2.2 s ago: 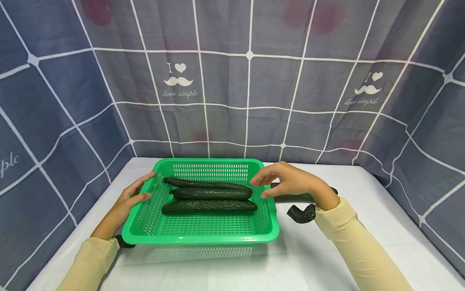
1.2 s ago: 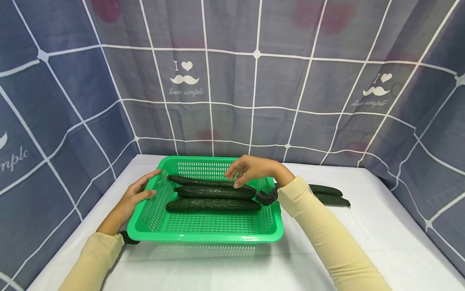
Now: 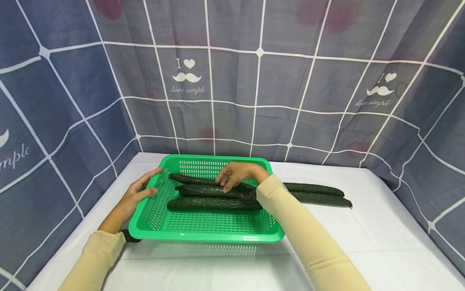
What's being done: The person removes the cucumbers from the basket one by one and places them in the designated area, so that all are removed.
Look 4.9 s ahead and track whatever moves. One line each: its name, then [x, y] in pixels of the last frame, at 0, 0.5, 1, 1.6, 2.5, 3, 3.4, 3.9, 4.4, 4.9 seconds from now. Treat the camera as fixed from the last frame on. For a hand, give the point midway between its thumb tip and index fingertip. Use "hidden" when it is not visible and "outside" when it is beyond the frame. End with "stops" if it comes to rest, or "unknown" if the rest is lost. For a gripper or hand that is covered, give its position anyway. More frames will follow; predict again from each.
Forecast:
short dark green cucumber: [214, 191] [214, 191] [214, 191] [213, 189] [208, 182] [221, 181] [235, 182] [250, 184] [265, 185] [277, 186]
right hand: [217, 189] [217, 193] [217, 194] [216, 189] [220, 181] [237, 181] [250, 182] [267, 184] [279, 188] [292, 189]

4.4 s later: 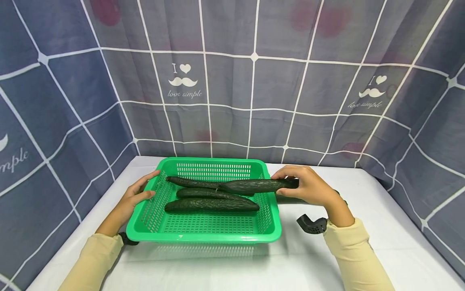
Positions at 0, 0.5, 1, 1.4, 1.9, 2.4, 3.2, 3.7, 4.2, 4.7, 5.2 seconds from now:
short dark green cucumber: [259, 186] [271, 187] [283, 185] [293, 185] [303, 185] [310, 187] [307, 192] [305, 198] [305, 202] stops
right hand: [274, 188] [287, 190] [297, 188] [306, 188] [315, 189] [325, 191] [317, 198] [313, 202] [312, 205] [310, 208] [311, 209]

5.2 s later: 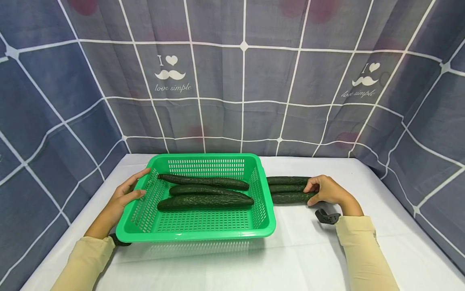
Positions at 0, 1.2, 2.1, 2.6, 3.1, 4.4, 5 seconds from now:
right hand: [306, 202] [307, 194] [297, 179] [287, 180] [276, 185] [239, 184] [222, 184]

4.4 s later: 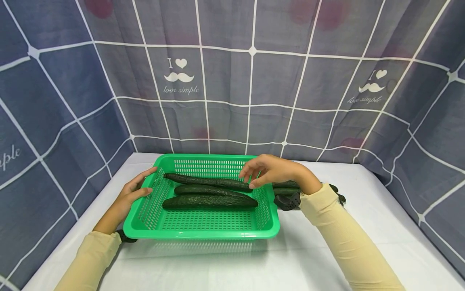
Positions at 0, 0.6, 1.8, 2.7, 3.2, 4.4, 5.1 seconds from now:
thick bumpy green cucumber: [210, 201] [210, 201] [210, 201] [210, 204] [211, 204] [208, 195] [209, 190]
right hand: [244, 185] [226, 185] [212, 197] [213, 206] [214, 207] [211, 196] [213, 191]

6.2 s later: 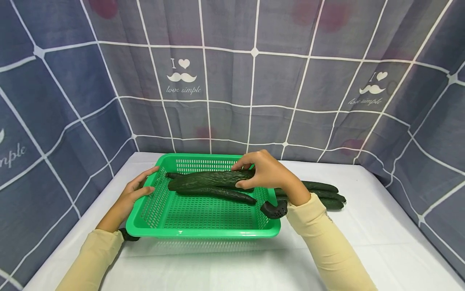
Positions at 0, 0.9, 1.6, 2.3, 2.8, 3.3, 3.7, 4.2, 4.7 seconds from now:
thick bumpy green cucumber: [217, 180] [242, 184] [265, 190] [288, 193] [301, 199] [313, 200] [320, 200] [316, 206] [312, 211]
right hand: [233, 179] [262, 186] [284, 193] [306, 198] [319, 203] [331, 204] [339, 205] [333, 210] [325, 214]

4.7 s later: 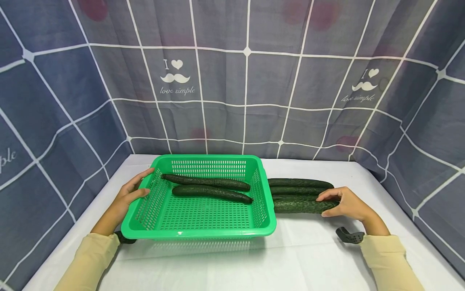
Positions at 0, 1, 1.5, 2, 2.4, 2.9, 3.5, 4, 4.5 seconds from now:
right hand: [320, 211] [313, 215] [311, 212] [309, 204] [303, 200] [297, 195] [287, 185] [273, 178] [260, 173]

